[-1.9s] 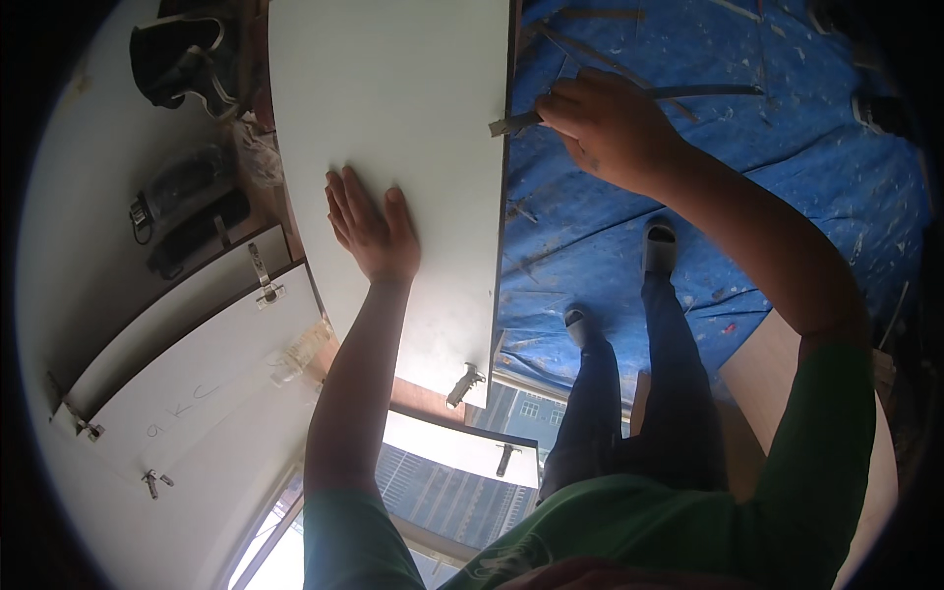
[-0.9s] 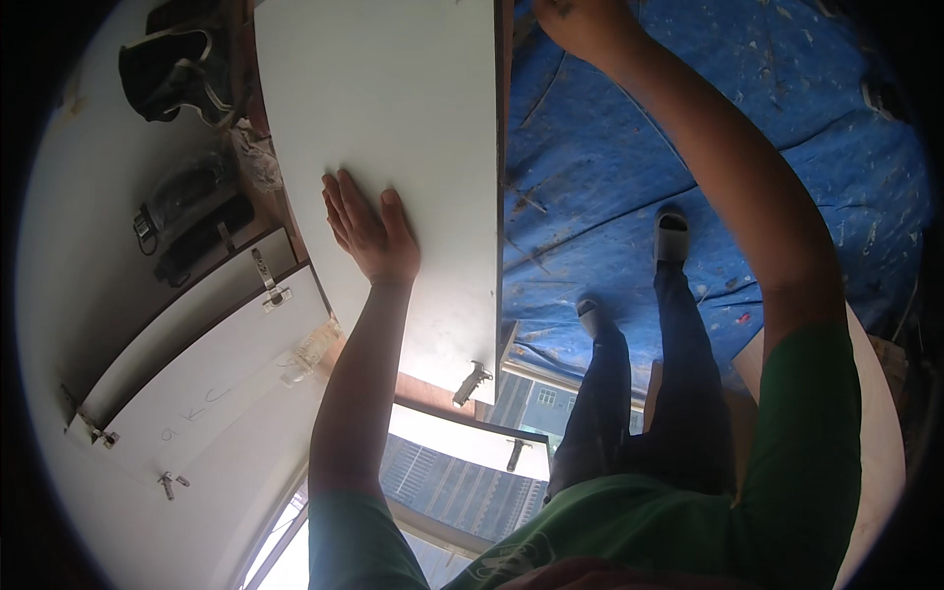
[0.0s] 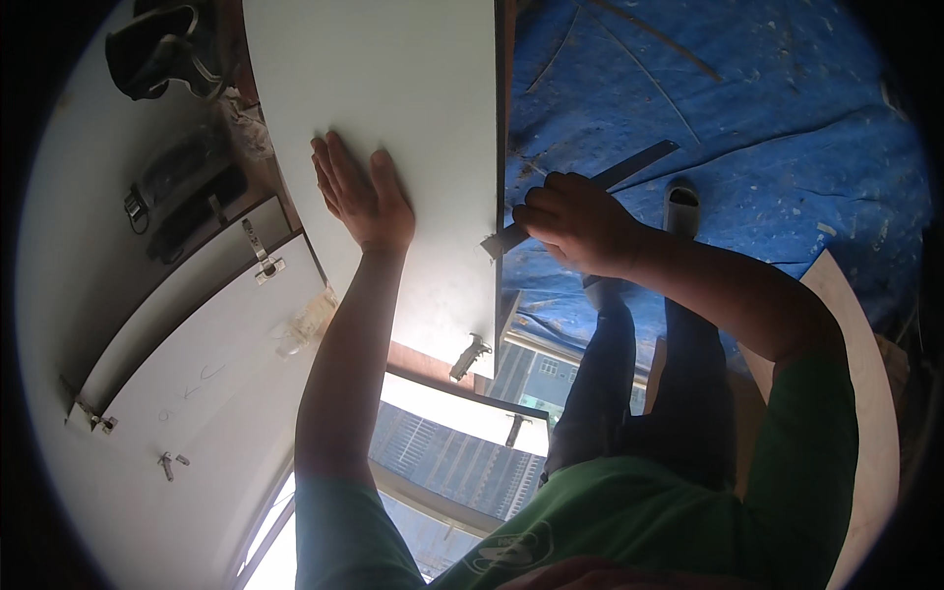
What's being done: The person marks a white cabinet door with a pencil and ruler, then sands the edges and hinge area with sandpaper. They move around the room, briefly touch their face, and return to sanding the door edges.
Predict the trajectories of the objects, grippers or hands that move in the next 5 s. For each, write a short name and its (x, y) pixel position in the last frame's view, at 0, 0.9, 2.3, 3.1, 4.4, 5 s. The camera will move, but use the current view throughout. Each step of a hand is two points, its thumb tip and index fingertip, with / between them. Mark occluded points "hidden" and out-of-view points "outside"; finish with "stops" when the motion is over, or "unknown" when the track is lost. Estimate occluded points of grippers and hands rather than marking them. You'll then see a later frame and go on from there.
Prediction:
steel ruler with taped tip: (584, 193) (598, 161) (574, 206) hidden (589, 226) (592, 298)
right hand: (534, 230)/(515, 219) (544, 197)/(533, 188) (540, 225)/(524, 216) (540, 101)/(527, 93) (541, 253)/(526, 249) (538, 325)/(537, 319)

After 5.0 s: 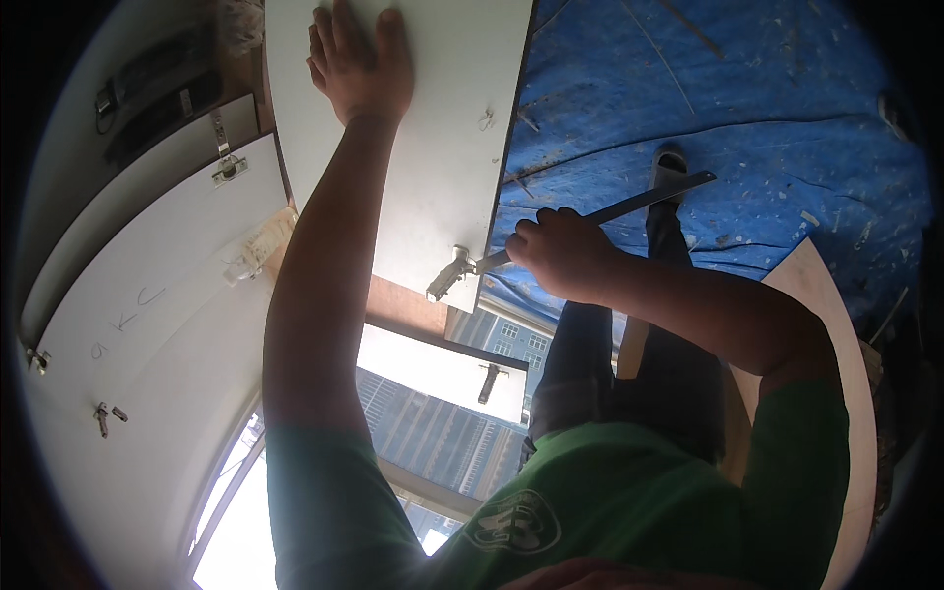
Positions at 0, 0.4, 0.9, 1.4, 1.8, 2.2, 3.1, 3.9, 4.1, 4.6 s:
steel ruler with taped tip: (594, 220) (708, 202) (720, 227) (702, 273) (543, 129) (585, 299) (577, 259) (538, 252) (529, 274) (563, 146)
left hand: (397, 13)/(336, 1) (485, 66)/(429, 5) (534, 194)/(486, 151) (532, 280)/(499, 247) (523, 329)/(490, 297) (528, 326)/(485, 294) (544, 306)/(535, 294) (480, 288)/(500, 287) (478, 288)/(498, 288) (484, 281)/(489, 280)
right hand: (532, 247)/(531, 240) (694, 204)/(701, 210) (707, 228)/(713, 229) (687, 226)/(678, 235) (547, 154)/(553, 144) (552, 283)/(563, 290) (547, 233)/(548, 232) (529, 258)/(529, 254) (526, 278)/(523, 270) (534, 113)/(546, 121)

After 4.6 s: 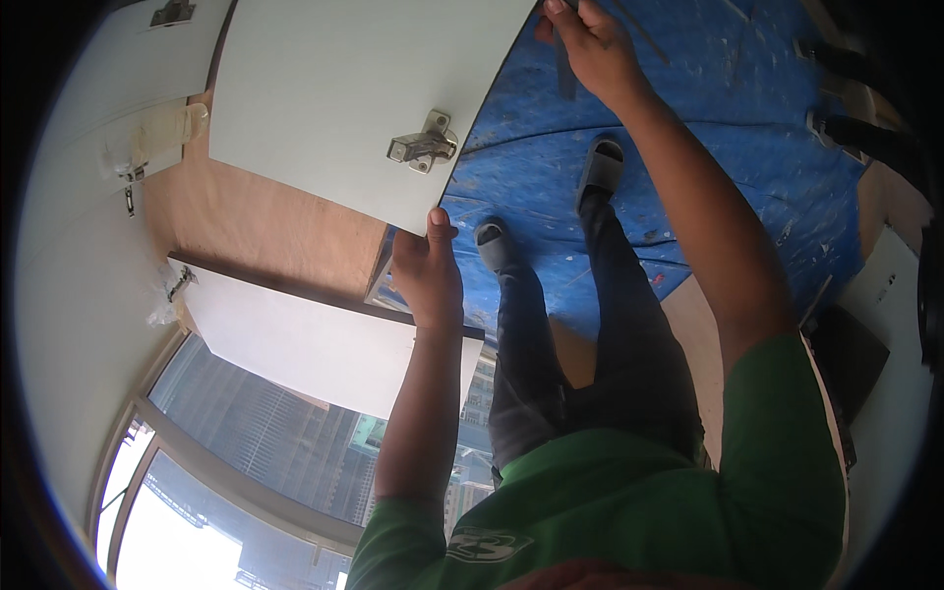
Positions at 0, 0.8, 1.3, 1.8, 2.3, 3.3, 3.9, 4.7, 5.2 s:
steel ruler with taped tip: (563, 52) (534, 177) (511, 221) (558, 212) (619, 177) hidden (586, 19) outside outside
left hand: (439, 204)/(435, 219) (431, 233)/(407, 252) (383, 264)/(378, 262) (436, 237)/(435, 249) (568, 201)/(584, 129) unknown
right hand: (544, 11)/(549, 27) (515, 185)/(512, 177) (479, 233)/(471, 220) (555, 220)/(564, 224) (603, 173)/(601, 180) outside (564, 18)/outside outside outside

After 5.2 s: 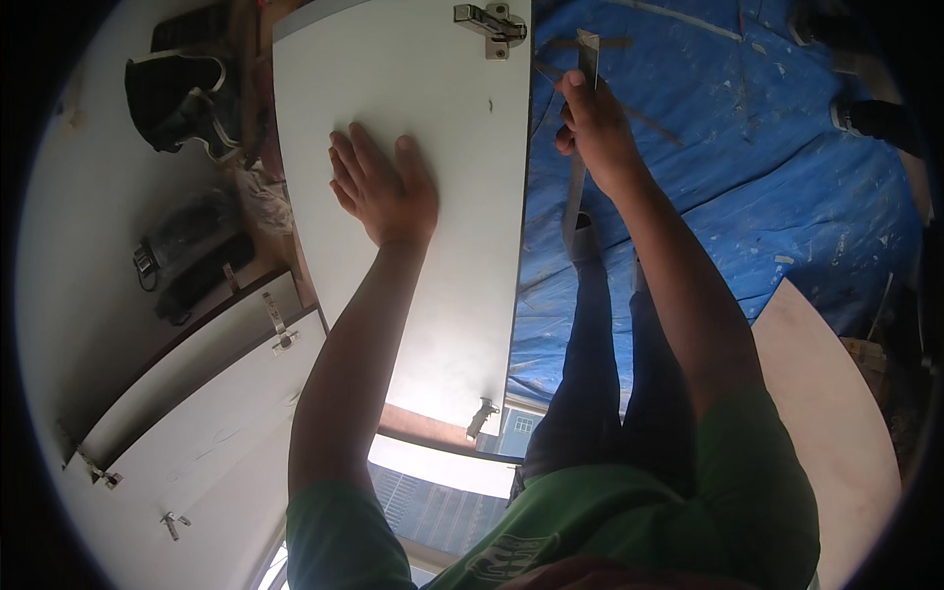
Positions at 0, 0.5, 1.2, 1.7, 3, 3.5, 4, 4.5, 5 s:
steel ruler with taped tip: (581, 136) (609, 170) (600, 127) (549, 195) (567, 118) outside (570, 51) (581, 71) (591, 30)
left hand: (407, 140)/(349, 128) (434, 35)/outside outside outside outside outside outside outside outside
right hand: (572, 73)/(556, 105) (595, 122)/(589, 140) (590, 69)/(580, 90) (534, 199)/(556, 192) (547, 120)/(565, 126) (547, 7)/(565, 26) (530, 55)/(576, 71) (535, 81)/(586, 90) (542, 29)/(589, 49)

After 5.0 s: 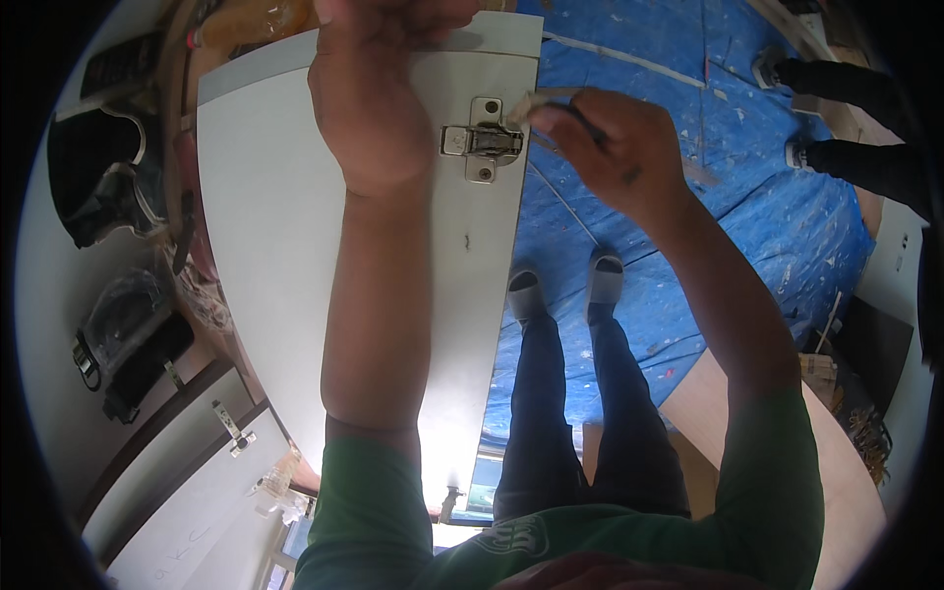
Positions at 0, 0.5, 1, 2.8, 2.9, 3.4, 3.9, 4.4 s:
steel ruler with taped tip: (590, 130) (511, 297) (571, 60) (579, 77) (578, 77) (597, 95) (620, 173) (608, 188)
left hand: (291, 8)/outside (264, 36)/outside (275, 24)/outside (296, 26)/outside (295, 27)/outside (295, 21)/outside (450, 2)/outside (438, 1)/outside
right hand: (533, 127)/(581, 150) (488, 310)/(530, 292) (534, 59)/(533, 81) (521, 86)/(555, 100) (520, 79)/(554, 94) (519, 44)/(545, 61) (621, 63)/(570, 116) (609, 104)/(575, 126)

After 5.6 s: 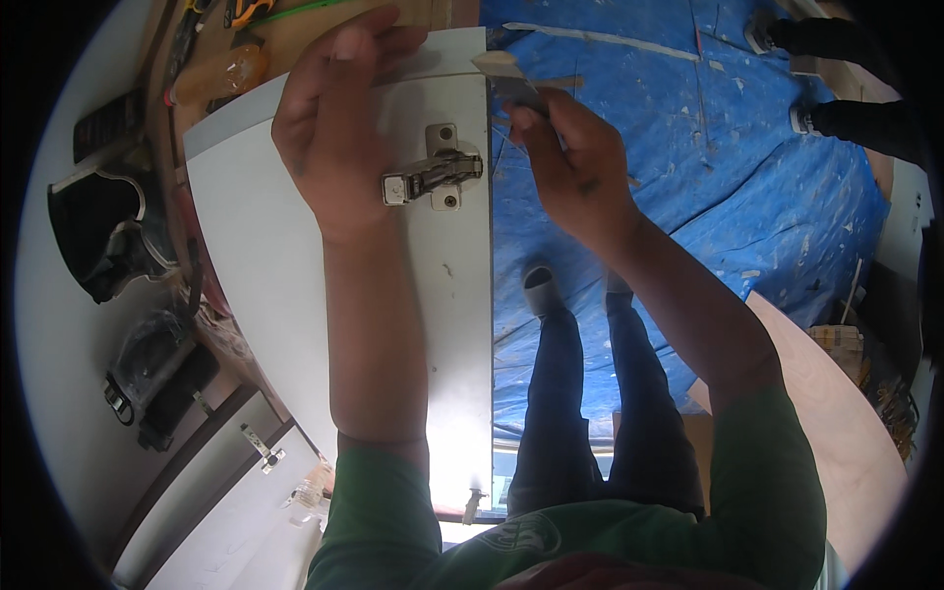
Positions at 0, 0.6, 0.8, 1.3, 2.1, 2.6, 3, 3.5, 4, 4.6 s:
steel ruler with taped tip: (531, 103) (531, 98) (522, 79) (571, 93) (536, 100) (541, 126) (509, 86) (559, 187) (582, 103) (533, 78)
left hand: (332, 49)/(369, 20) (316, 47)/(369, 17) (295, 52)/(367, 19) (264, 79)/(387, 44) (245, 88)/(367, 23) (222, 112)/(358, 27) (209, 113)/(348, 29) (202, 123)/(329, 32) (203, 124)/(338, 29) (207, 125)/(342, 26)
right hand: (516, 130)/(513, 129) (529, 129)/(516, 115) (530, 99)/(514, 84) (539, 104)/(524, 94) (554, 114)/(538, 110) (547, 143)/(537, 135) (510, 111)/(502, 95) (535, 186)/(520, 169) (526, 98)/(509, 83) (533, 93)/(514, 78)

